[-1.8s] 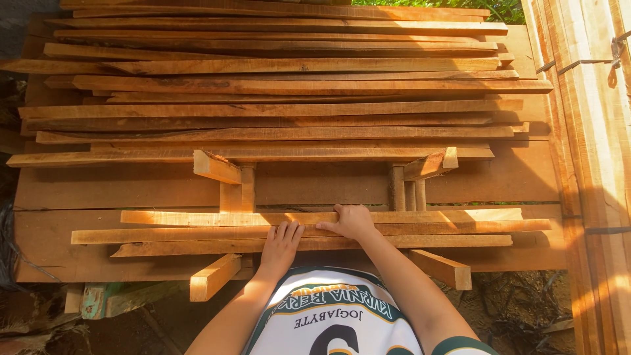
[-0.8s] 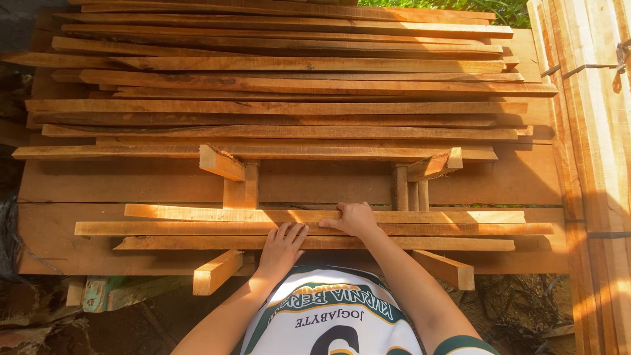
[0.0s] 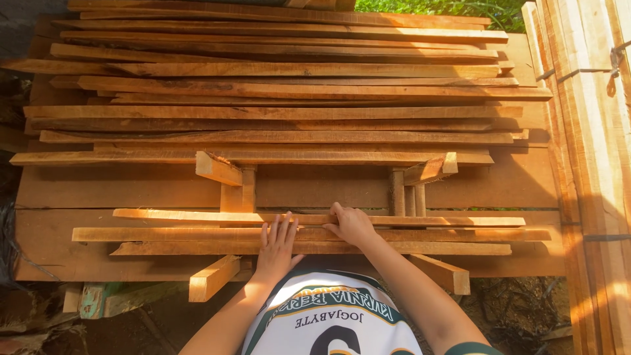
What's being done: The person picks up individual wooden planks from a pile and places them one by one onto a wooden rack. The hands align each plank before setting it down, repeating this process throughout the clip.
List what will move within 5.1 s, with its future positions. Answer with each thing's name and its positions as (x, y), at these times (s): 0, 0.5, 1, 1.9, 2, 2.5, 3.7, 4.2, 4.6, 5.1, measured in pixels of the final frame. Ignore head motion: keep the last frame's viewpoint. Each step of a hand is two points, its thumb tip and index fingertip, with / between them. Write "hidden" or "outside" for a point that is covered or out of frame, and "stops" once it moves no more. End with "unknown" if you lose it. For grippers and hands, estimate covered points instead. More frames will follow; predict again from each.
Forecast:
long dark rough wooden plank: (258, 158) (258, 158) (258, 158) (258, 158) (258, 158) (258, 158) (258, 158) (271, 155) (283, 137) (337, 114)
left hand: (301, 255)/(297, 220) (297, 258)/(289, 219) (295, 258)/(290, 215) (294, 260)/(290, 221) (294, 259)/(292, 219) (293, 263)/(286, 219) (274, 181)/(268, 161) (260, 171)/(258, 157) (302, 157)/(303, 139) (335, 120)/(298, 130)
right hand: (327, 227)/(335, 215) (322, 227)/(328, 213) (322, 227)/(327, 215) (323, 231)/(329, 217) (320, 229)/(325, 216) (323, 263)/(324, 217) (332, 171)/(339, 152) (342, 170)/(342, 153) (332, 156)/(334, 134) (362, 143)/(373, 121)

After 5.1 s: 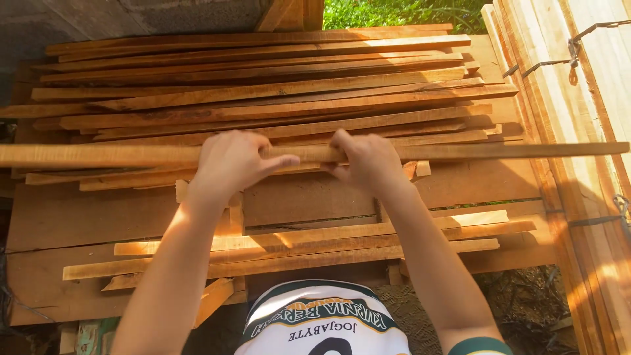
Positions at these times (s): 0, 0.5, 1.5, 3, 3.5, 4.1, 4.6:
long dark rough wooden plank: (291, 155) (289, 225) (285, 262) (281, 276) stops
left hand: (295, 155)/(263, 166) (294, 228)/(277, 229) (289, 271)/(280, 256) (298, 283)/(290, 239) (296, 283)/(290, 239) (297, 281)/(291, 239) (298, 280)/(296, 245)
right hand: (329, 168)/(337, 146) (309, 231)/(320, 217) (313, 267)/(313, 251) (316, 281)/(317, 265) (305, 245)/(320, 239) (300, 249)/(319, 240) (301, 249)/(320, 240)

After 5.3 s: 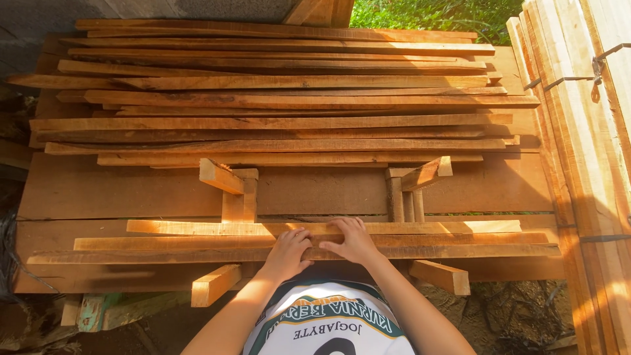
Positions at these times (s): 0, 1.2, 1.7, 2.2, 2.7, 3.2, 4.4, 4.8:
long dark rough wooden plank: (296, 253) (302, 213) stops
long golden wooden plank: (272, 122) (275, 111) (285, 120) (341, 132) (344, 170) (331, 260) (318, 266) (315, 269)
left hand: (309, 264)/(309, 248) (286, 142)/(276, 125) (285, 146)/(280, 134) (311, 150)/(301, 136) (302, 180)/(283, 165) (300, 267)/(294, 251) (291, 271)/(292, 255) (290, 272)/(291, 257)
right hand: (322, 245)/(329, 225) (327, 172)/(333, 158) (329, 144)/(332, 131) (348, 156)/(350, 144) (355, 184)/(366, 164) (345, 264)/(349, 247) (346, 270)/(346, 253) (345, 271)/(345, 254)

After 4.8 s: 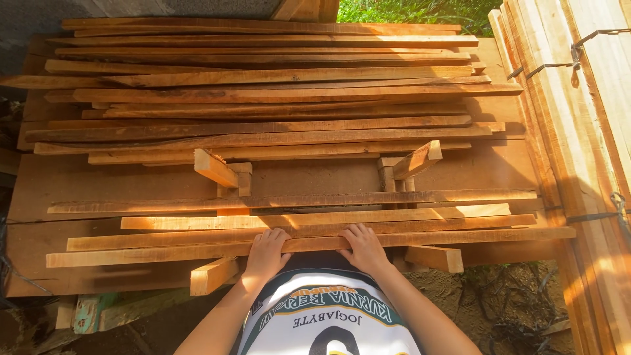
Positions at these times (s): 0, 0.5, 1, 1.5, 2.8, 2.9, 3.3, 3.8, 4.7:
left hand: (288, 255)/(288, 240) (293, 254)/(291, 238) (300, 253)/(296, 237) (294, 251)/(296, 235) (301, 248)/(298, 234) (301, 248)/(299, 234) (297, 251)/(298, 235) (302, 254)/(304, 238) (304, 252)/(307, 238)
right hand: (342, 252)/(341, 235) (336, 252)/(334, 234) (328, 249)/(331, 232) (331, 249)/(330, 233) (323, 248)/(326, 234) (324, 248)/(327, 233) (327, 248)/(325, 232) (316, 230)/(324, 221) (318, 252)/(319, 236)

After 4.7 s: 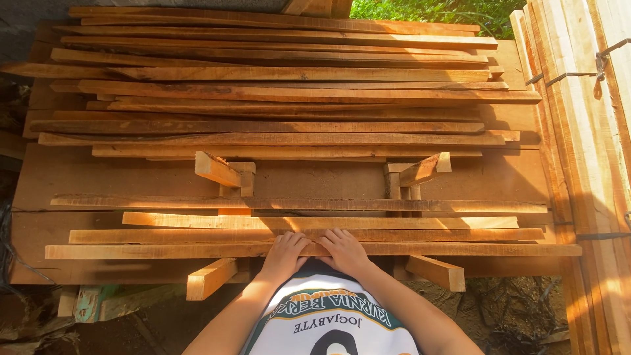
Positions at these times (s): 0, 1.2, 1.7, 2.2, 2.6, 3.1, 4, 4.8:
long dark rough wooden plank: (300, 204) (300, 204) (300, 204) (300, 204) (300, 204) (306, 198) (302, 251) (300, 248)
left hand: (305, 258)/(308, 243) (307, 253)/(310, 237) (308, 251)/(308, 236) (308, 252)/(307, 238) (313, 239)/(304, 238) (293, 209)/(287, 194) (287, 260)/(286, 242) (289, 255)/(286, 237)
right hand: (319, 259)/(321, 242) (319, 228)/(329, 213) (313, 224)/(331, 216) (308, 229)/(331, 217) (321, 224)/(322, 215) (332, 207)/(339, 193) (336, 258)/(338, 240) (332, 254)/(336, 238)

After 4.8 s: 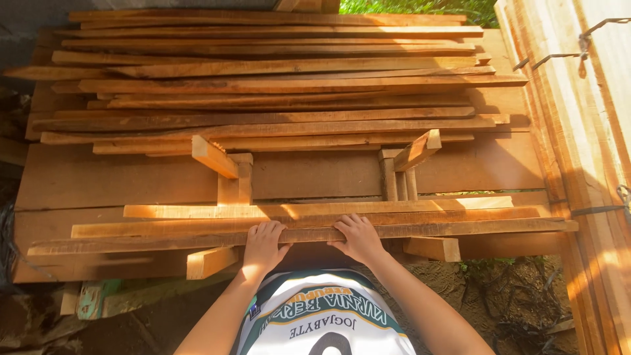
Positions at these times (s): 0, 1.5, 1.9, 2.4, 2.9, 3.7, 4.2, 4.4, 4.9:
right hand: (330, 243)/(334, 228) (328, 244)/(332, 228) (330, 245)/(333, 229) (328, 235)/(329, 227) (328, 246)/(329, 230) (323, 245)/(327, 227) (317, 244)/(326, 227) (321, 243)/(326, 227) (327, 237)/(328, 224)

